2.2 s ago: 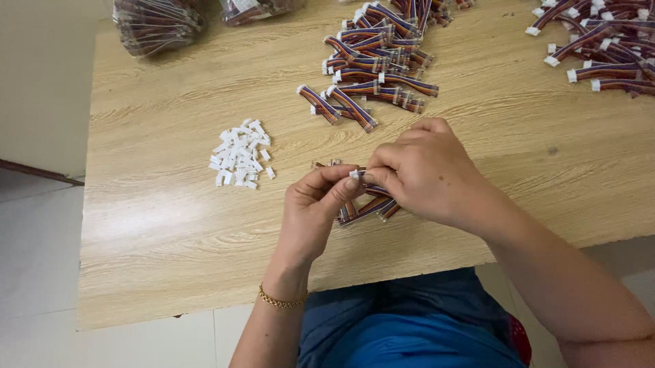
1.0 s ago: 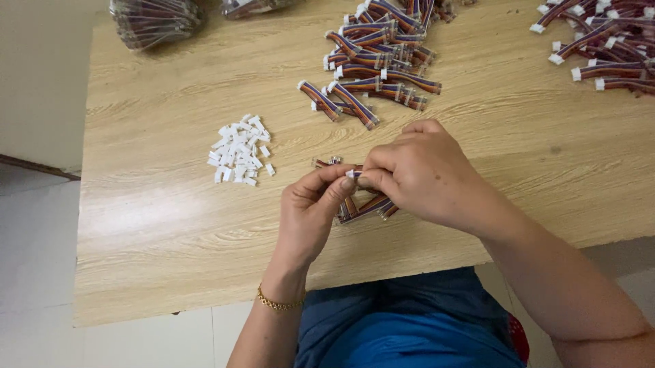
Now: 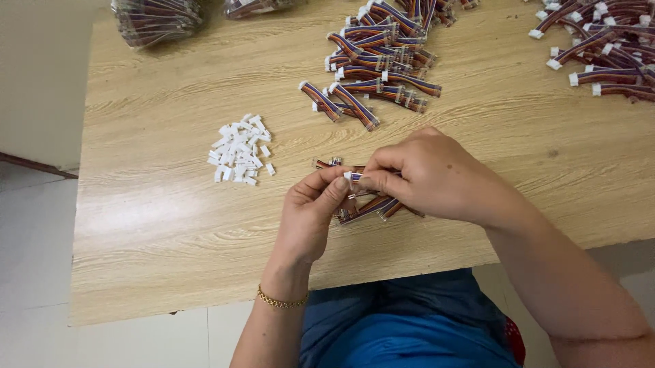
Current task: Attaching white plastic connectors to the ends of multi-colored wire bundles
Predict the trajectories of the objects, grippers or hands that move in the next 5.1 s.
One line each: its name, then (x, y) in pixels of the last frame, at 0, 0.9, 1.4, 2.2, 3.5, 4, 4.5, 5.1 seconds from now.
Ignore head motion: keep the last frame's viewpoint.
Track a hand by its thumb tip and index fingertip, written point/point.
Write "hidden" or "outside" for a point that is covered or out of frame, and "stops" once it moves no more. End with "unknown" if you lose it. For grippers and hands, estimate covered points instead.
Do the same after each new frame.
white plastic connector: (348, 176) (350, 181) (337, 160) (337, 156) (339, 170) stops
multi-colored wire bundle: (362, 176) (361, 181) (367, 162) (361, 159) (357, 171) stops
left hand: (345, 181)/(350, 173) (351, 188)/(356, 178) (337, 165)/(339, 154) (336, 172)/(340, 176) (336, 176)/(342, 162) (338, 177)/(344, 163) stops
right hand: (362, 179)/(369, 186) (365, 180)/(372, 183) (370, 169)/(375, 170) (374, 160)/(374, 143) (366, 186)/(372, 190) (364, 178)/(374, 183) (365, 180)/(377, 184) (362, 176)/(371, 183)

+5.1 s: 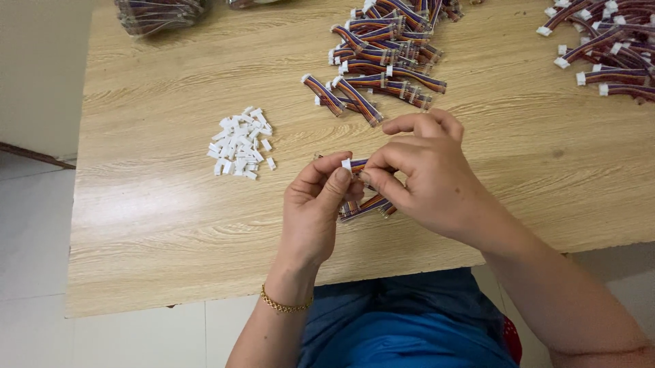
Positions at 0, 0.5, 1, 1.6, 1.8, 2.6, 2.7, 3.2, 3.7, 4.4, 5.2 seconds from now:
white plastic connector: (347, 166) (346, 163) (320, 91) (313, 98) stops
multi-colored wire bundle: (362, 165) (359, 162) (354, 89) (343, 92) stops
multi-colored wire bundle: (390, 210) (390, 210) (390, 210) (423, 172) (429, 152) (406, 161) (405, 164) (400, 163) (404, 168) (373, 166) (354, 180)
left hand: (346, 173)/(347, 158) (347, 170)/(347, 156) (322, 93)/(322, 87) (381, 148)/(381, 134) (398, 157)/(407, 145) (388, 176)/(395, 183) (391, 180)/(393, 197) (384, 177)/(389, 189) (390, 181)/(391, 201) (366, 175)/(367, 177) (357, 187)/(361, 181)
right hand: (366, 172)/(374, 180) (360, 168)/(370, 177) (426, 165)/(422, 149) (441, 171)/(433, 165) (448, 144)/(441, 132) (424, 150)/(412, 132) (422, 152)/(410, 135) (417, 154)/(406, 136) (420, 157)/(408, 140) (381, 169)/(377, 151) (377, 180)/(376, 176)

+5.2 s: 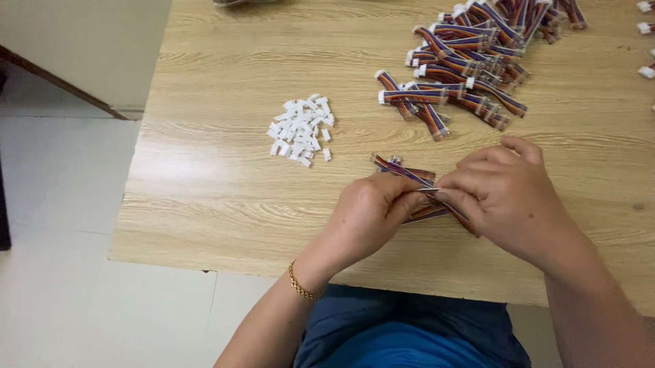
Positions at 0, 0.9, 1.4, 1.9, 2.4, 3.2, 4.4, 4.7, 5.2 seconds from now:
multi-colored wire bundle: (430, 190) (442, 181) (435, 188) (446, 191) stops
white plastic connector: hidden hidden (395, 184) (415, 183) stops
left hand: (423, 197)/(425, 191) (321, 153)/(325, 154) (395, 195)/(391, 186) (406, 192)/(415, 170) (405, 191)/(415, 171) (405, 193)/(413, 173) (412, 195)/(417, 177) stops
right hand: (440, 193)/(440, 189) (441, 183)/(432, 185) (436, 190)/(429, 198) (441, 195)/(451, 198) stops

